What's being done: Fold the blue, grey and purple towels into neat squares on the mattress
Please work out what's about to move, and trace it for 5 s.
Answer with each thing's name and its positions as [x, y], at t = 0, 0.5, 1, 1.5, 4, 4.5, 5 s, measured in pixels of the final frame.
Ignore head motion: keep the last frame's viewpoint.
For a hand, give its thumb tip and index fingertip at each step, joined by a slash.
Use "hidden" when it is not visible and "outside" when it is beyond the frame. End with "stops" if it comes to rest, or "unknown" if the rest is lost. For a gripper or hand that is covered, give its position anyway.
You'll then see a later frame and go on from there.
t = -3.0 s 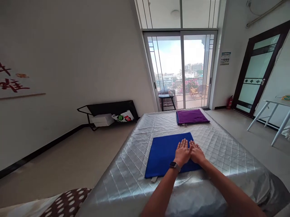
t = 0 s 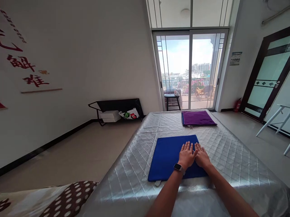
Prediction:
folded blue towel: [174, 157] [174, 157] [174, 157] [174, 157] [174, 157] [162, 177] [181, 186]
right hand: [193, 152]/[194, 145] [192, 149]/[193, 144] [190, 140]/[191, 135] [190, 141]/[191, 136] [184, 162]/[181, 161] [198, 195]/[190, 194] [240, 163]/[229, 157]

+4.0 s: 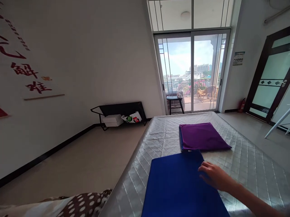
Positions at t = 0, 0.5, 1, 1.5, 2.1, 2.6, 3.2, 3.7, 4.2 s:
folded blue towel: [179, 184] [180, 194] [214, 216] [204, 117] [201, 136] [201, 137] [203, 136] [209, 127] [221, 136]
stack of purple and grey towels: [203, 137] [203, 137] [203, 137] [203, 137] [203, 137] [203, 137] [213, 147] [236, 146] hidden
right hand: [201, 174]/[197, 173] outside/[215, 216] outside/[282, 182] [227, 104]/[225, 106] [224, 144]/[221, 145] [224, 142]/[223, 141] [222, 140]/[222, 138] [246, 123]/[240, 121] outside

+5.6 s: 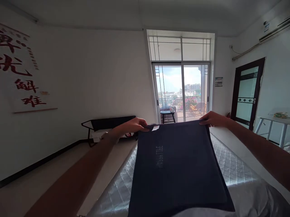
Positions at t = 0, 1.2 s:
stack of purple and grey towels: [178, 166] [178, 189]
left hand: [151, 129]/[147, 128] [146, 195]/[155, 188]
right hand: [197, 124]/[198, 124] [206, 178]/[199, 178]

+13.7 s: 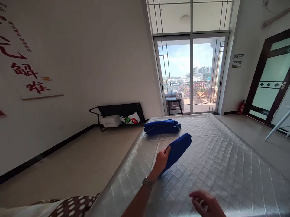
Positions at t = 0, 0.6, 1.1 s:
rolled blue towel: [177, 151] [199, 172] [200, 171]
left hand: [170, 146]/[172, 151] [195, 170]/[192, 161] [199, 186]/[197, 178]

